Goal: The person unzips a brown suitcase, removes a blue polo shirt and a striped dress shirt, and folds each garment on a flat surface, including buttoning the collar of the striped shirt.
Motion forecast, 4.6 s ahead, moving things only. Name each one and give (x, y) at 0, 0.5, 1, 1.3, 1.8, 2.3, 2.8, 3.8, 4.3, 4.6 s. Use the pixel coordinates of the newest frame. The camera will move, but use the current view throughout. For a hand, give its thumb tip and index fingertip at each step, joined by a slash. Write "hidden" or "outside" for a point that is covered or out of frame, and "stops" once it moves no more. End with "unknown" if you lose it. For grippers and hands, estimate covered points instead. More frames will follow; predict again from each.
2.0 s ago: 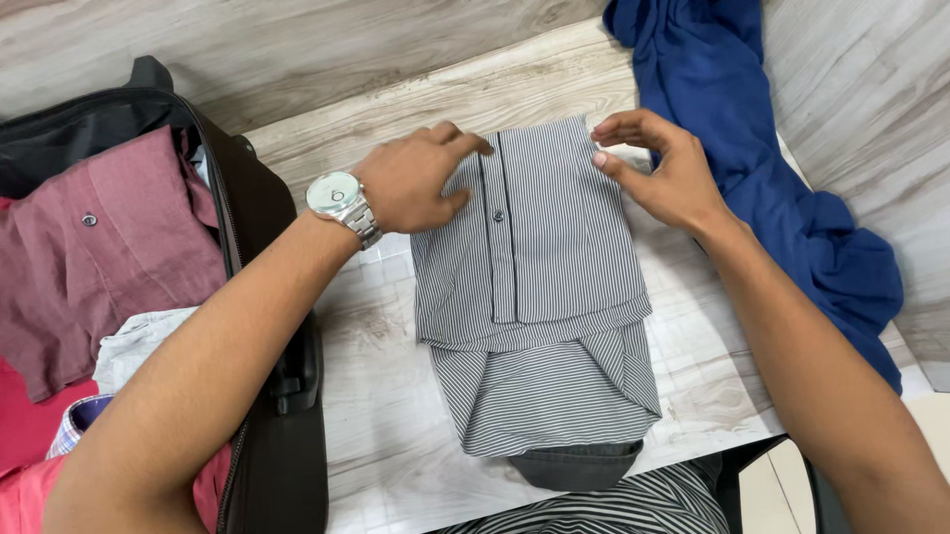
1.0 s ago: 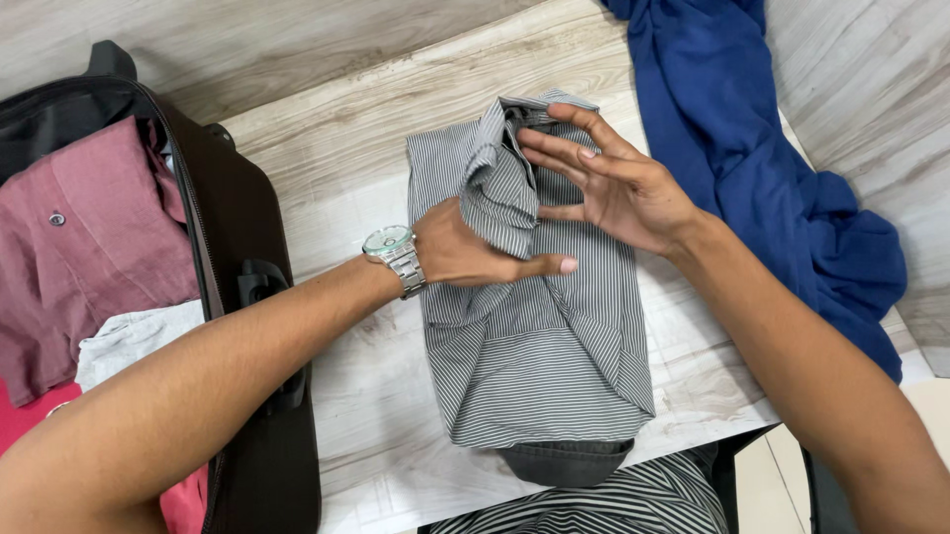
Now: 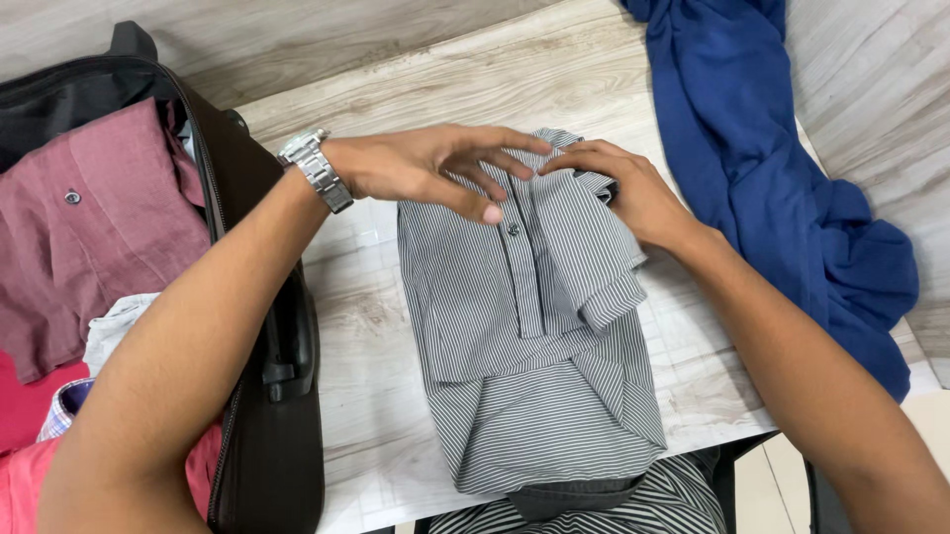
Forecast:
grey striped dress shirt: (534, 319) (535, 318) (521, 1) (526, 200) (526, 222) (534, 237) (542, 252) (553, 236) (519, 273) (547, 266)
left hand: (490, 221)/(534, 149) (449, 212)/(444, 157) (387, 45)/(400, 9) (480, 255)/(468, 281) (437, 174)/(420, 111) (438, 111)/(396, 102) (480, 160)/(459, 141) (483, 165)/(456, 104) (427, 215)/(426, 185) (394, 222)/(400, 183)
right hand: (567, 213)/(551, 159) (618, 113)/(591, 120) outside (672, 295)/(616, 233) (540, 104)/(588, 54) (551, 127)/(535, 84) (573, 127)/(555, 80) (637, 37)/(630, 30) (640, 170)/(608, 161) (679, 144)/(666, 138)

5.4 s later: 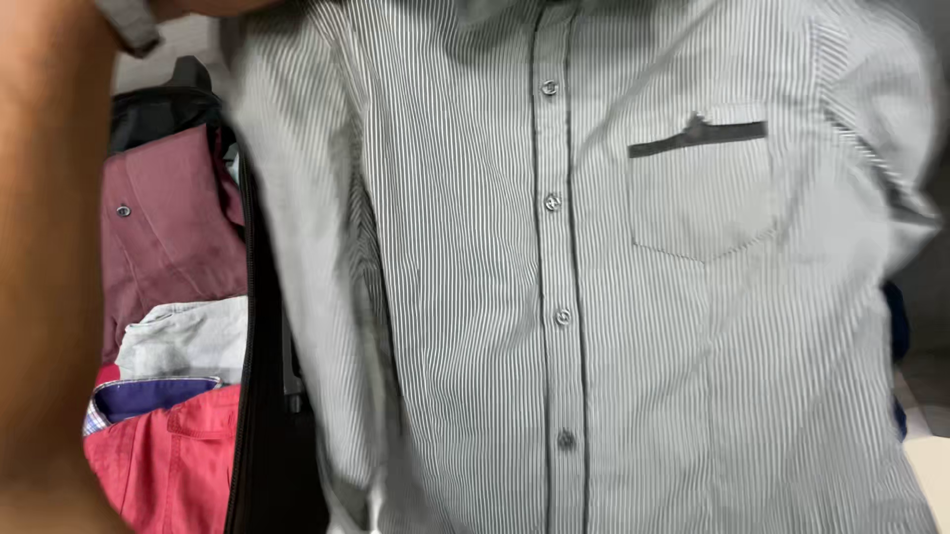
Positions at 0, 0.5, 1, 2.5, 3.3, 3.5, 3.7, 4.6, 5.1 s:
grey striped dress shirt: (572, 267) (557, 315) (557, 299) (552, 301) (548, 300) (547, 301) (549, 301) (544, 286) (549, 285)
left hand: (353, 102)/(343, 91) (442, 75)/(424, 62) (478, 118)/(461, 91) (488, 135)/(501, 108) (505, 129)/(502, 130) (482, 110)/(484, 115) (462, 103)/(466, 107) (502, 144)/(495, 109) (500, 139)/(493, 123)

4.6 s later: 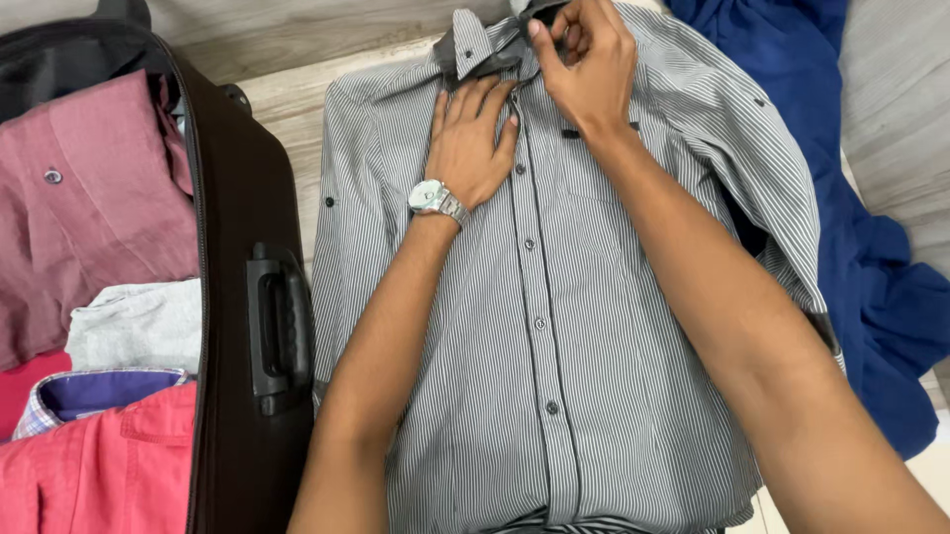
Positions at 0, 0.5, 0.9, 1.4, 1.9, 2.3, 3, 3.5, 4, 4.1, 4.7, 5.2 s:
grey striped dress shirt: (546, 282) (551, 280) (551, 285) (549, 287) (549, 275) (554, 271) (552, 270) (553, 267) (552, 266) (552, 267) (551, 264) (546, 243)
left hand: (512, 127)/(507, 87) (512, 122)/(504, 103) (511, 115)/(498, 112) (510, 104)/(505, 101) (467, 99)/(449, 84) (523, 155)/(530, 121) (521, 145)/(516, 133) (523, 145)/(516, 135) (529, 144)/(522, 139) (529, 145)/(522, 141) (516, 132)/(509, 129) (530, 158)/(512, 109)
right hand: (537, 30)/(562, 42) (518, 107)/(529, 101) (526, 105)/(531, 103) (544, 94)/(547, 103) (578, 68)/(583, 71) (558, 56)/(571, 48) (526, 130)/(577, 97) (524, 151)/(545, 132) (539, 139)/(548, 137) (539, 140)/(548, 138) (560, 117)/(560, 120) (545, 82)/(556, 80)

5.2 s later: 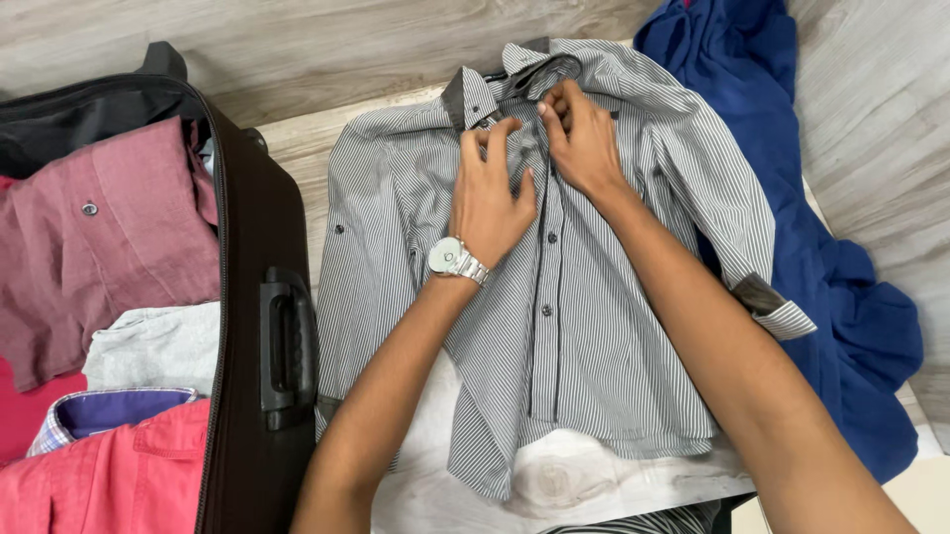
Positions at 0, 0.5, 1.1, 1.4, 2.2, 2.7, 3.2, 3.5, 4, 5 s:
grey striped dress shirt: (542, 255) (543, 252) (543, 244) (544, 244) (544, 248) (541, 244) (546, 233) (546, 227) (540, 228) (539, 228)
left hand: (527, 173)/(510, 128) (528, 187)/(516, 146) (520, 183)/(540, 162) (535, 180)/(540, 163) (539, 183)/(536, 180) (503, 158)/(497, 157) (547, 196)/(545, 155) (531, 197)/(539, 172) (533, 198)/(542, 184) (540, 205)/(526, 198)
right hand: (541, 105)/(551, 103) (523, 164)/(552, 162) (554, 174)/(562, 164) (552, 168)/(558, 163) (558, 172)/(560, 166) (581, 152)/(584, 153) (561, 132)/(567, 120) (548, 171)/(563, 157) (537, 200)/(563, 198) (552, 195)/(558, 190)

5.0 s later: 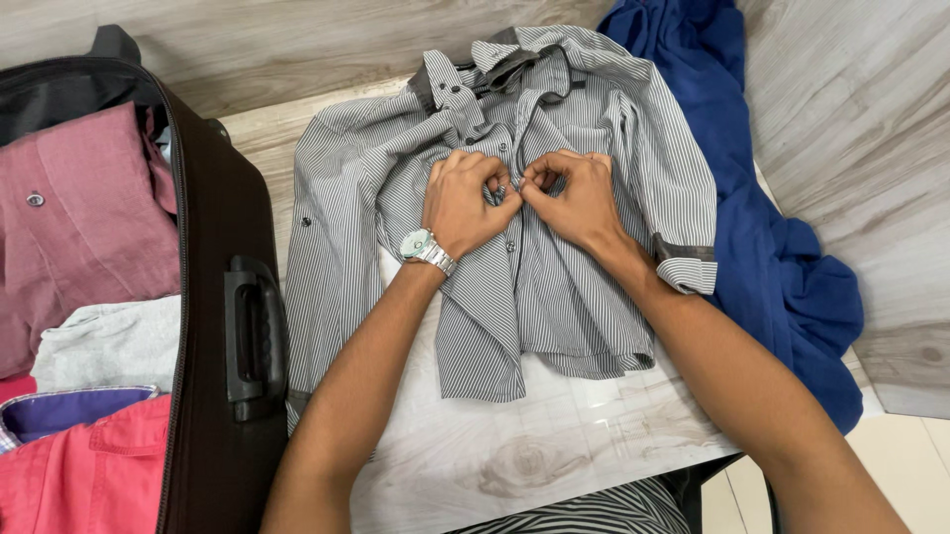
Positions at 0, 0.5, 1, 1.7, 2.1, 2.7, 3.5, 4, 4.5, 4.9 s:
grey striped dress shirt: (512, 220) (514, 219) (519, 206) (516, 209) (514, 209) (515, 210) (521, 211) (531, 235) (535, 315) (529, 309)
left hand: (513, 196)/(499, 190) (500, 170)/(495, 165) (527, 177)/(532, 146) (517, 186)/(514, 171) (511, 184)/(513, 165) (515, 181)/(510, 170) (504, 188)/(524, 184) (547, 273)/(525, 268) (533, 199)/(533, 189) (494, 245)/(474, 238)
right hand: (525, 186)/(530, 181) (543, 163)/(543, 162) (584, 125)/(590, 122) (515, 179)/(533, 181) (529, 175)/(533, 169) (535, 172)/(539, 169) (599, 122)/(601, 124) (568, 169)/(577, 178) (578, 256)/(568, 234) (586, 211)/(585, 167)

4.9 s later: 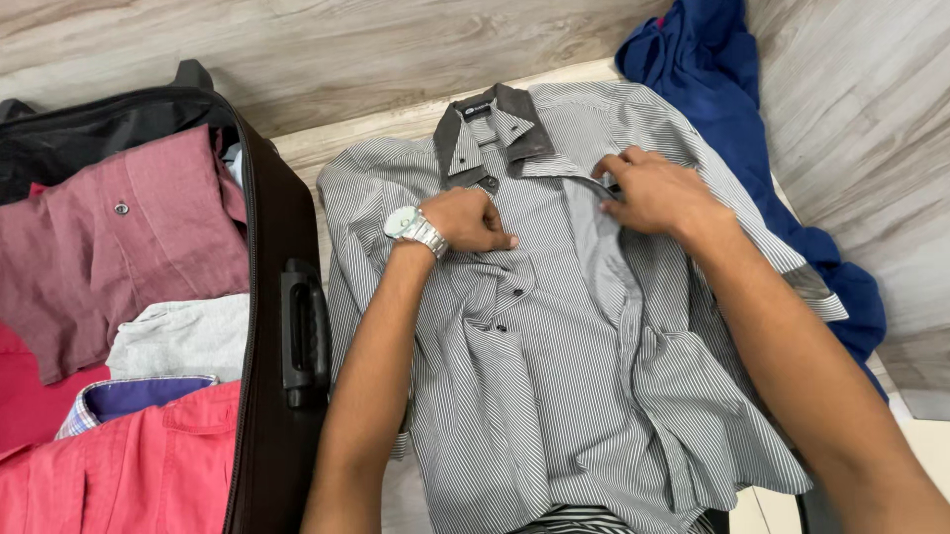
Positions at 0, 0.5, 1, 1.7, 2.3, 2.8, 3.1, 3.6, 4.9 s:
grey striped dress shirt: (546, 304) (545, 298) (545, 298) (545, 298) (537, 327) (540, 332) (544, 314) (541, 318) (579, 309)
left hand: (513, 244)/(495, 239) (487, 168)/(444, 131) (465, 154)/(428, 116) (432, 152)/(398, 123) (508, 126)/(500, 106) (496, 127)/(486, 109) (503, 112)/(509, 97) (568, 144)/(529, 75) (493, 51)/(490, 49)
right hand: (598, 212)/(597, 172) (564, 145)/(577, 91) (547, 153)/(557, 105) (570, 139)/(582, 95) (529, 154)/(530, 133) (512, 158)/(516, 130) (536, 132)/(562, 81) (509, 181)/(511, 154) (560, 274)/(559, 230)

